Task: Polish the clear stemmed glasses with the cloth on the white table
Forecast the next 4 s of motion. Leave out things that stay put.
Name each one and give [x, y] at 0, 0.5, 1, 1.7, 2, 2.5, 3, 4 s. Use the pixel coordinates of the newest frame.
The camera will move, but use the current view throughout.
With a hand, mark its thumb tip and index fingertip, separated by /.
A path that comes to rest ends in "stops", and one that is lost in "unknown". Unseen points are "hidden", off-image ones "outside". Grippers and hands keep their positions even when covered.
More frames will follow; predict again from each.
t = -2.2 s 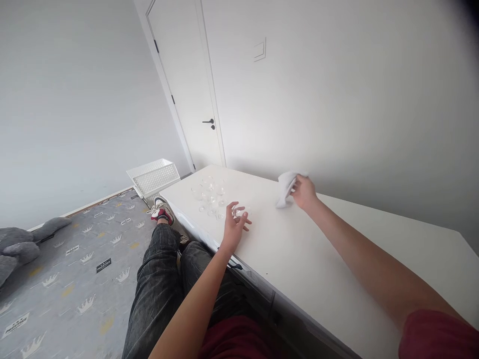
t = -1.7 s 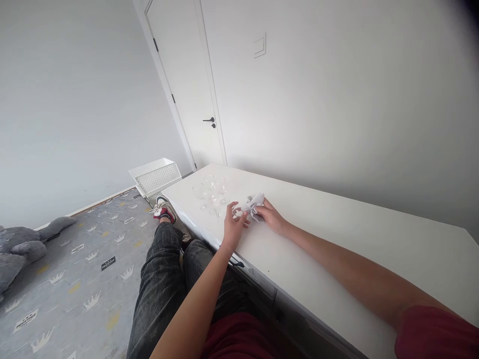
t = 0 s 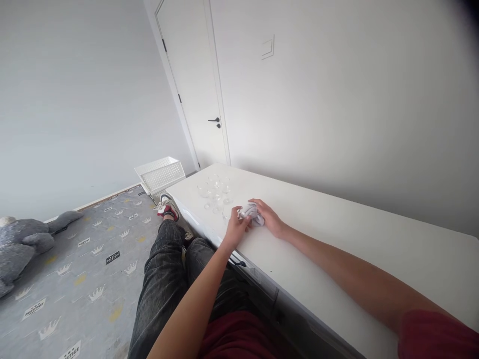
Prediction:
light grey cloth: [252, 213] [254, 212] [267, 198] [250, 202] [260, 215] [258, 207] [251, 213] [258, 211]
clear stemmed glass: [246, 213] [248, 213] [259, 202] [250, 210] [254, 216] [248, 208] [249, 215] [246, 210]
left hand: [251, 215]/[244, 210] [250, 213]/[244, 209] [251, 216]/[247, 208] [250, 222]/[251, 225] [254, 223]/[254, 225] [243, 217]/[245, 221] [253, 224]/[252, 224] [247, 217]/[249, 227]
right hand: [258, 204]/[250, 202] [252, 212]/[250, 205] [262, 202]/[265, 192] [259, 214]/[252, 218] [255, 205]/[256, 214] [265, 198]/[265, 207] [254, 209]/[255, 213] [248, 219]/[246, 215]

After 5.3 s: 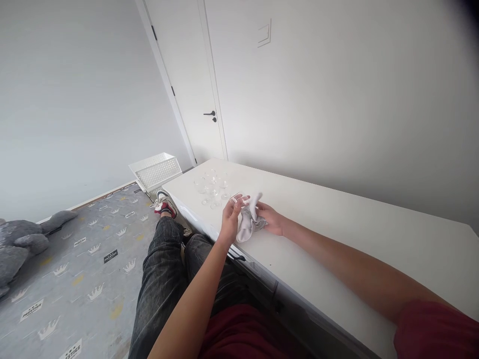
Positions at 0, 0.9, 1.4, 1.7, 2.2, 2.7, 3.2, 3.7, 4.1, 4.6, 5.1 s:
light grey cloth: [249, 219] [248, 218] [252, 224] [262, 205] [262, 212] [263, 214] [258, 213] [260, 214] [262, 215] [275, 208] [244, 212]
clear stemmed glass: [242, 204] [239, 203] [238, 206] [234, 200] [240, 205] [248, 211] [239, 206] [243, 204] [271, 193] [294, 187] [295, 187]
left hand: [238, 202]/[243, 196] [241, 200]/[238, 193] [239, 198]/[240, 199] [238, 199]/[226, 193] [244, 212]/[234, 199] [259, 218]/[247, 202] [248, 209]/[237, 198] [252, 209]/[237, 193] [215, 202]/[216, 206] [209, 200]/[212, 199] [210, 197]/[219, 195]
right hand: [249, 209]/[248, 211] [248, 218]/[256, 216] [248, 214]/[252, 216] [265, 193]/[263, 196] [255, 199]/[255, 206] [256, 202]/[258, 208] [256, 215]/[258, 216] [246, 230]/[244, 227] [268, 215]/[268, 211] [278, 211]/[279, 211] [252, 200]/[247, 202]

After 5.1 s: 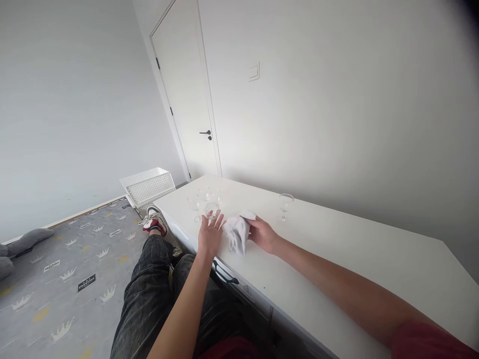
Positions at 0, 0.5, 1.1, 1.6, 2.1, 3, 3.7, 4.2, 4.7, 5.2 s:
light grey cloth: [237, 230] [242, 235] [242, 228] [240, 236] [243, 235] [241, 236] [252, 219] [251, 226] [251, 233] [241, 242]
clear stemmed glass: [213, 213] [219, 223] [227, 229] [229, 236] [232, 235] [230, 230] [243, 222] [236, 237] [243, 231] [237, 232]
left hand: [204, 214]/[212, 212] [214, 223]/[212, 216] [228, 229]/[221, 222] [227, 230]/[226, 225] [230, 227]/[228, 232] [231, 230]/[225, 224] [237, 235]/[232, 225] [232, 241]/[231, 243] [234, 240]/[238, 245] [241, 234]/[247, 243]
right hand: [245, 217]/[240, 220] [245, 220]/[252, 230] [242, 232]/[240, 222] [239, 249]/[227, 220] [242, 253]/[224, 233] [240, 245]/[232, 217] [246, 218]/[248, 205] [242, 238]/[228, 231] [246, 211]/[244, 221] [244, 232]/[236, 212]

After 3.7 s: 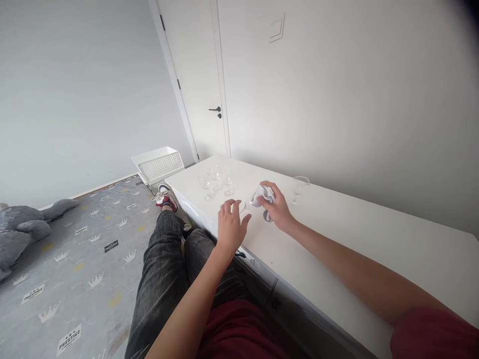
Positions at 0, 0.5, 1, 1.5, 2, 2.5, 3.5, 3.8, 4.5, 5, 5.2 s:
light grey cloth: [263, 199] [263, 206] [262, 212] [253, 220] [252, 221] [269, 213] [255, 226] [255, 218] [254, 230] [253, 214] [260, 219]
clear stemmed glass: [254, 201] [246, 216] [253, 210] [247, 211] [254, 214] [260, 217] [237, 205] [243, 207] [233, 208] [240, 201] [242, 201]
left hand: [247, 214]/[243, 204] [242, 219]/[241, 221] [245, 218]/[248, 223] [252, 213]/[257, 222] [243, 227]/[247, 232] [256, 226]/[259, 234] [246, 217]/[247, 220] [248, 222]/[248, 226] [233, 201]/[235, 201] [240, 196]/[238, 192] [242, 195]/[244, 195]
right hand: [257, 197]/[260, 186] [253, 217]/[239, 209] [259, 190]/[255, 200] [256, 211]/[249, 190] [250, 217]/[245, 218] [261, 196]/[264, 206] [244, 221]/[242, 221] [246, 219]/[247, 215] [242, 219]/[242, 223] [246, 212]/[247, 212] [252, 206]/[251, 212]

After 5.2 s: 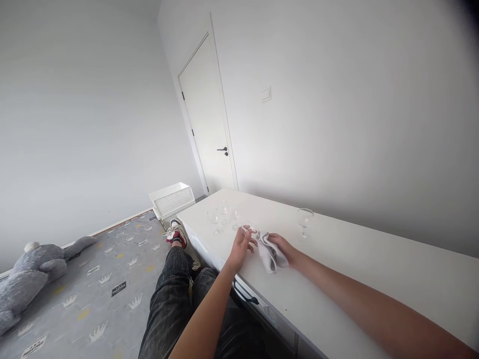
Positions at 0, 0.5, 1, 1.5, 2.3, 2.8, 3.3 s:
light grey cloth: [270, 254] [267, 250] [262, 248] [259, 244] [265, 253] [264, 245] [295, 291]
left hand: [249, 229]/[252, 228] [246, 231]/[251, 228] [244, 233]/[244, 225] [247, 239]/[238, 227] [247, 237]/[239, 229] [254, 245]/[246, 228] [256, 237]/[247, 225]
right hand: [260, 240]/[260, 247] [261, 238]/[261, 244] [262, 236]/[261, 238] [260, 236]/[257, 230] [262, 234]/[262, 242] [267, 231]/[265, 239] [270, 265]/[255, 254]

